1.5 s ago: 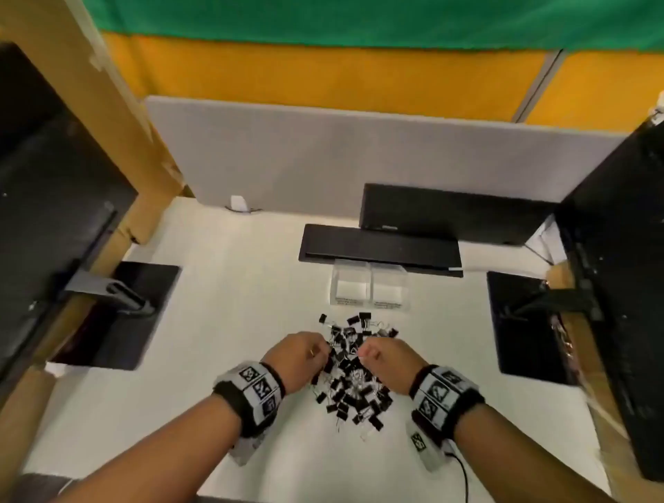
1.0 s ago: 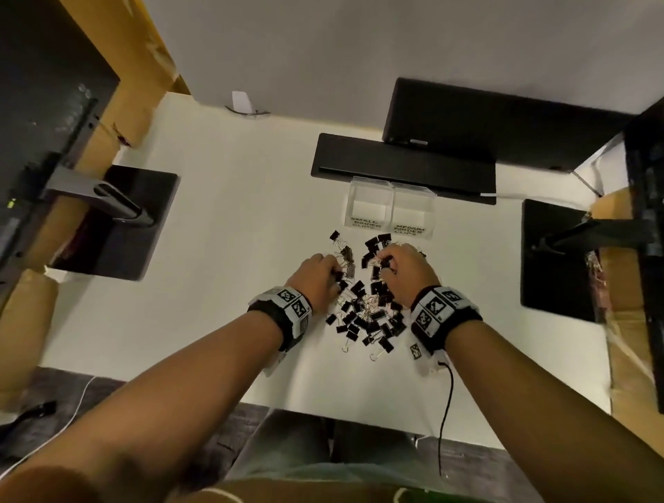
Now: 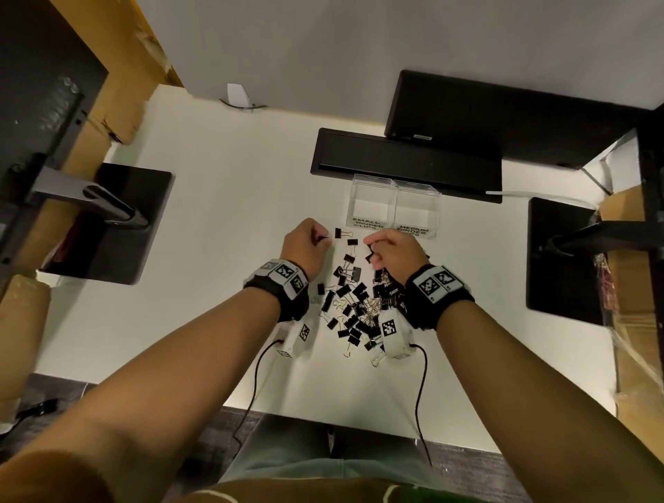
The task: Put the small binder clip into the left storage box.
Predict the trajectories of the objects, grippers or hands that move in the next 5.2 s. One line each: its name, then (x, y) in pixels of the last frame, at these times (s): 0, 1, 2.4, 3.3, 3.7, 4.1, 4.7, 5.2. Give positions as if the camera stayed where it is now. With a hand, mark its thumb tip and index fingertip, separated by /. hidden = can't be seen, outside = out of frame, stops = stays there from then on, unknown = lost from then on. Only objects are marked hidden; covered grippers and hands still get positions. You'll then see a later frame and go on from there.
small black binder clip: (369, 255) (394, 205) (380, 216) (380, 216) (380, 216) (380, 216) hidden hidden
small black binder clip: (338, 233) (334, 244) (368, 211) (368, 211) (368, 211) (368, 211) hidden hidden
small black binder clip: hidden hidden hidden (321, 269) (318, 268) (345, 222) hidden hidden
small black binder clip: hidden hidden hidden hidden (342, 279) (366, 270) (399, 212) hidden
left hand: (326, 237)/(324, 234) (332, 247)/(334, 245) (345, 259)/(356, 250) (311, 255)/(310, 260) (317, 270)/(318, 266) (351, 226)/(344, 228) (369, 211)/(379, 198) (364, 271)/(381, 260)
right hand: (376, 242)/(364, 242) (384, 206)/(385, 200) (378, 255)/(372, 245) (370, 268)/(363, 274) (337, 280)/(347, 271) (356, 275)/(360, 273) (404, 210)/(401, 206) (405, 214)/(392, 207)

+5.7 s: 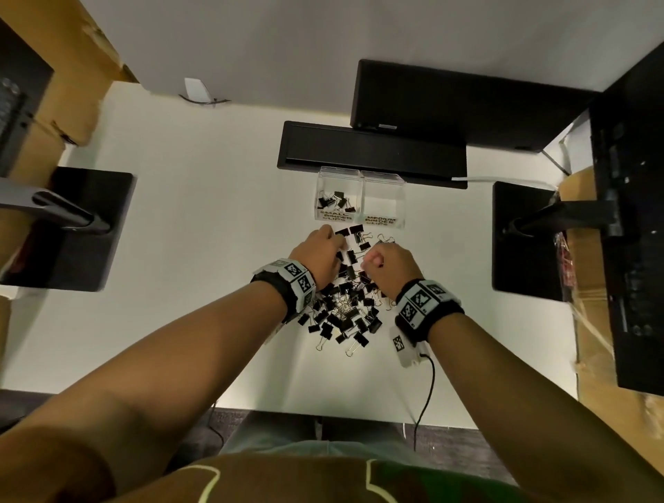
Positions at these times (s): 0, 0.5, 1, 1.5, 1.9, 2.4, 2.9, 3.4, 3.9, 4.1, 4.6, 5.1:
small black binder clip: hidden (332, 252) (332, 187) hidden hidden hidden hidden hidden hidden hidden hidden hidden
small black binder clip: hidden hidden hidden (294, 283) (291, 279) (279, 276) (286, 260) (294, 244) (302, 227) (326, 192) hidden hidden
small black binder clip: hidden hidden hidden hidden hidden hidden (311, 328) (311, 328) (332, 295) (351, 260) (357, 184) hidden
left hand: (335, 258)/(343, 246) (326, 256)/(334, 254) (331, 186)/(338, 183) (290, 257)/(298, 255) (291, 284)/(297, 274) (281, 281)/(278, 282) (297, 305)/(300, 290) (299, 300)/(294, 296) (311, 222)/(311, 229) (330, 191)/(333, 192) (319, 209)/(327, 203) (299, 327)/(310, 313)
right hand: (366, 262)/(366, 265) (357, 252)/(356, 245) (368, 212)/(364, 210) (335, 227)/(323, 223) (333, 267)/(323, 261) (306, 293)/(302, 282) (323, 259)/(313, 256) (304, 333)/(314, 316) (315, 303)/(325, 299) (344, 269)/(347, 261) (355, 189)/(347, 182) (338, 256)/(324, 255)

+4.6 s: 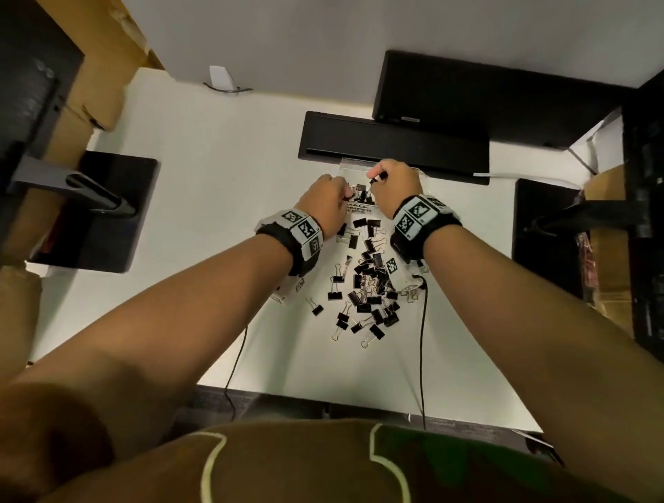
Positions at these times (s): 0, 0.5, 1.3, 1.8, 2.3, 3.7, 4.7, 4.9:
small black binder clip: (317, 309) (318, 310) hidden hidden (301, 238) hidden hidden hidden
small black binder clip: hidden hidden (356, 321) (381, 293) hidden hidden hidden hidden
left hand: (341, 200)/(349, 195) (316, 316)/(327, 303) (344, 316)/(335, 310) (344, 318)/(333, 311) (321, 241)/(316, 242) (357, 264)/(347, 255) (340, 284)/(345, 276) (341, 276)/(339, 270)
right hand: (377, 182)/(370, 174) (358, 248)/(345, 246) (354, 326)/(349, 314) (384, 286)/(370, 285) (352, 301)/(345, 293) (375, 192)/(371, 202) (372, 275)/(371, 268) (371, 276)/(365, 266)

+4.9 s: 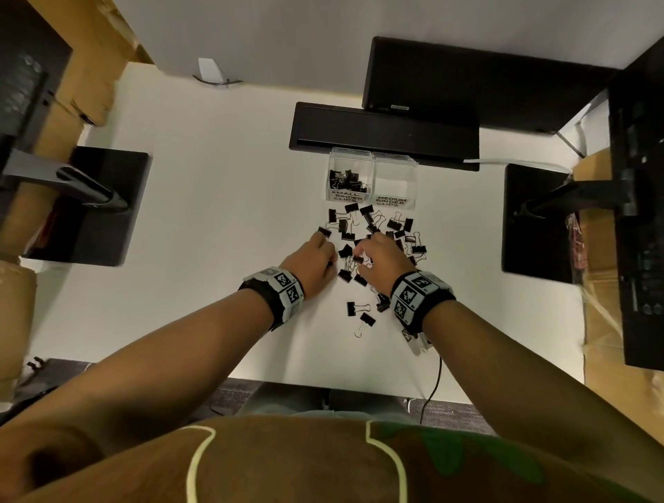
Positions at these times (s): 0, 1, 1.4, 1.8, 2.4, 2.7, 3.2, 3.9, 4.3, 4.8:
small black binder clip: hidden hidden (315, 239) (342, 171) hidden hidden hidden hidden hidden hidden
small black binder clip: hidden hidden hidden hidden hidden hidden hidden hidden (359, 257) (341, 169)
left hand: (333, 264)/(332, 258) (330, 269)/(330, 263) (325, 242)/(322, 243) (348, 173)/(351, 170) (356, 256)/(365, 248) (343, 260)/(350, 246) (348, 263)/(352, 258) (373, 261)/(379, 253) (364, 256)/(361, 253) (347, 170)/(351, 166)
right hand: (363, 263)/(357, 254) (356, 265)/(362, 259) (353, 265)/(355, 267) (396, 214)/(388, 211) (382, 185)/(371, 179) (385, 268)/(386, 260) (395, 256)/(393, 249) (382, 272)/(381, 260) (391, 269)/(392, 266) (377, 259)/(380, 258)

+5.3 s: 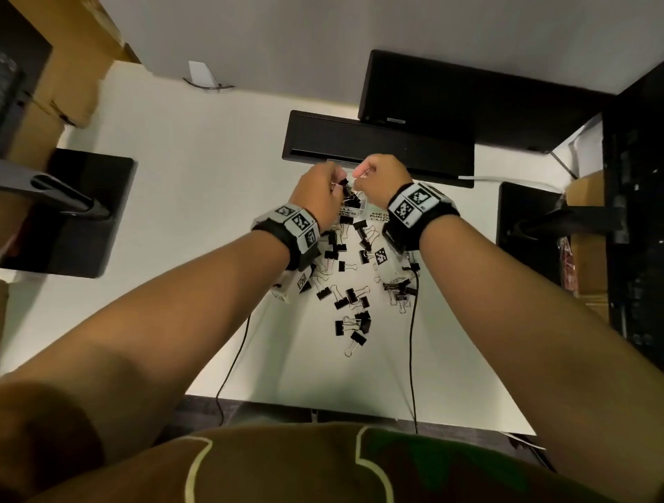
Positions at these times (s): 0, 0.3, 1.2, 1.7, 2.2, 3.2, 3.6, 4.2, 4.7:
left hand: (338, 183)/(345, 176) (340, 249)/(348, 247) (317, 253)/(317, 260) (335, 293)/(331, 293) (338, 293)/(337, 290) (372, 338)/(372, 318) (352, 308)/(356, 302) (378, 305)/(376, 288) (367, 301)/(365, 290)
right hand: (355, 180)/(355, 176) (372, 187)/(363, 192) (356, 244)/(360, 240) (401, 272)/(392, 271) (369, 307)/(376, 306) (389, 278)/(397, 285) (440, 290)/(433, 287) (393, 300)/(400, 293) (388, 294)/(394, 291)

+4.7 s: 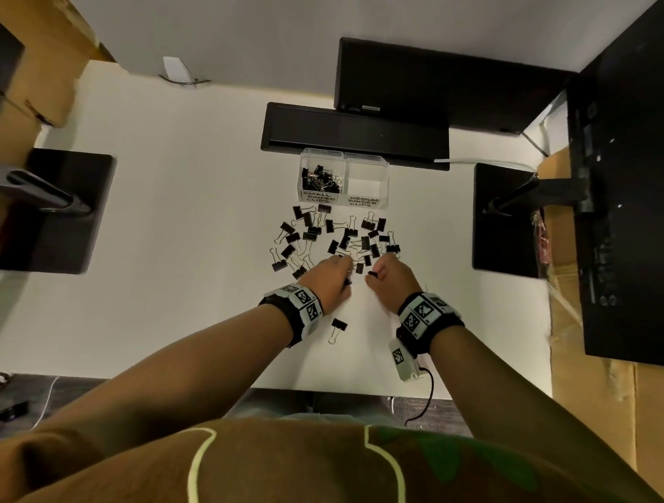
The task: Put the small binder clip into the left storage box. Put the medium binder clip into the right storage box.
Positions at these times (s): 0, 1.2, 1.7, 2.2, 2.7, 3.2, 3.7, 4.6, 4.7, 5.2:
small black binder clip: (372, 274) hidden hidden hidden (398, 274) (412, 249) hidden hidden hidden hidden
left hand: (349, 283)/(347, 273) (315, 169)/(320, 163) (360, 227)/(361, 221) (361, 269)/(363, 259) (366, 255)/(365, 252) (365, 264)/(364, 252) (343, 242)/(343, 243) (326, 181)/(331, 170) (331, 184)/(335, 173) (356, 259)/(364, 246)
right hand: (370, 276)/(376, 273) (380, 257)/(372, 262) (380, 286)/(379, 278) (386, 261)/(391, 257) (384, 268)/(386, 265) (406, 228)/(396, 236) (336, 160)/(330, 167) (397, 242)/(390, 242) (395, 247)/(390, 246) (389, 243)/(387, 235)

